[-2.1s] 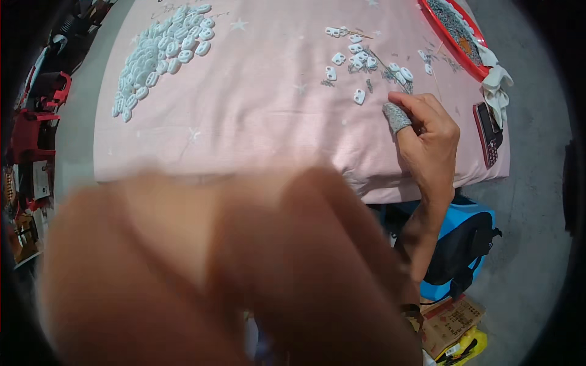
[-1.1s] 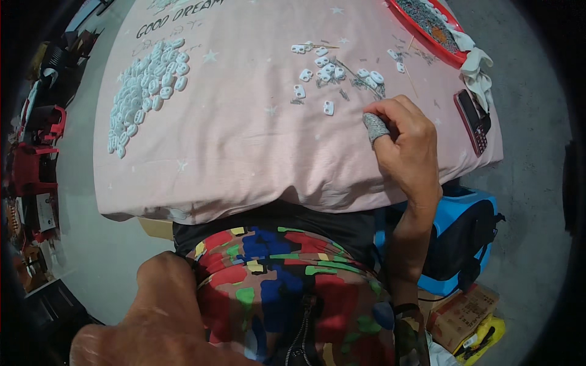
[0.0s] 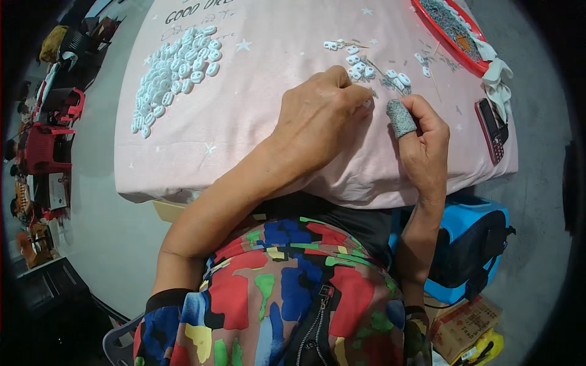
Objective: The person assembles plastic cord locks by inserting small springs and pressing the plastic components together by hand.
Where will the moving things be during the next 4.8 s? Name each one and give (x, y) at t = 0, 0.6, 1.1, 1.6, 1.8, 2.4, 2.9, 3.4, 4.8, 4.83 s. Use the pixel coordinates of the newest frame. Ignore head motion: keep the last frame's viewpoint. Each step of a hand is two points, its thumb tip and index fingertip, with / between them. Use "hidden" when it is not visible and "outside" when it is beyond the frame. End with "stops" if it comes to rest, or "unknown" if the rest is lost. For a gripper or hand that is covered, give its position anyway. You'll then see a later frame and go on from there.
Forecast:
white plastic cord lock housing: hidden (356, 92) (358, 95) (356, 102) (354, 105) (350, 107) (351, 103) (350, 109) (346, 96) (346, 95)
left hand: (362, 107)/(363, 96) (355, 96)/(357, 90) (351, 98)/(356, 91) (352, 107)/(352, 102) (350, 108)/(351, 105) (351, 112)/(350, 113) (347, 105)/(349, 107) (350, 113)/(350, 116) (345, 98)/(347, 107) (345, 99)/(347, 106)
right hand: (393, 112)/(397, 109) (392, 118)/(392, 110) (369, 113)/(368, 100) (368, 117)/(367, 105) (366, 120)/(366, 110) (359, 121)/(360, 111) (367, 119)/(363, 102) (367, 124)/(364, 112) (413, 87)/(400, 73) (410, 90)/(396, 76)

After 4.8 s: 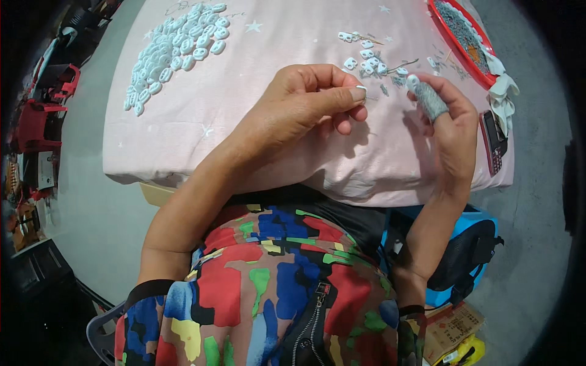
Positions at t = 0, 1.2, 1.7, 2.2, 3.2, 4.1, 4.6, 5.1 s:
white plastic cord lock housing: (362, 89) (361, 88) (360, 85) (361, 86) (363, 88) (360, 84) (358, 72) (362, 79)
white plastic cord lock insert: (412, 82) (379, 93) (383, 92) (382, 91) (375, 92) (368, 88) (365, 74) (368, 83)
right hand: (424, 92)/(412, 77) (390, 105)/(381, 88) (394, 105)/(384, 86) (394, 104)/(383, 87) (384, 106)/(375, 92) (377, 104)/(368, 92) (374, 92)/(365, 77) (368, 101)/(370, 80)

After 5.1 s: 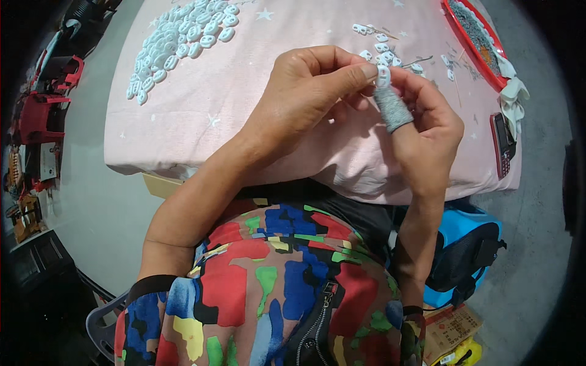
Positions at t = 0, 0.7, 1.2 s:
white plastic cord lock housing: (376, 70) (380, 81) (379, 85)
white plastic cord lock insert: (384, 75) (387, 86) (382, 90)
right hand: (382, 94)/(385, 73) (389, 111)/(385, 71) (394, 108)/(384, 72)

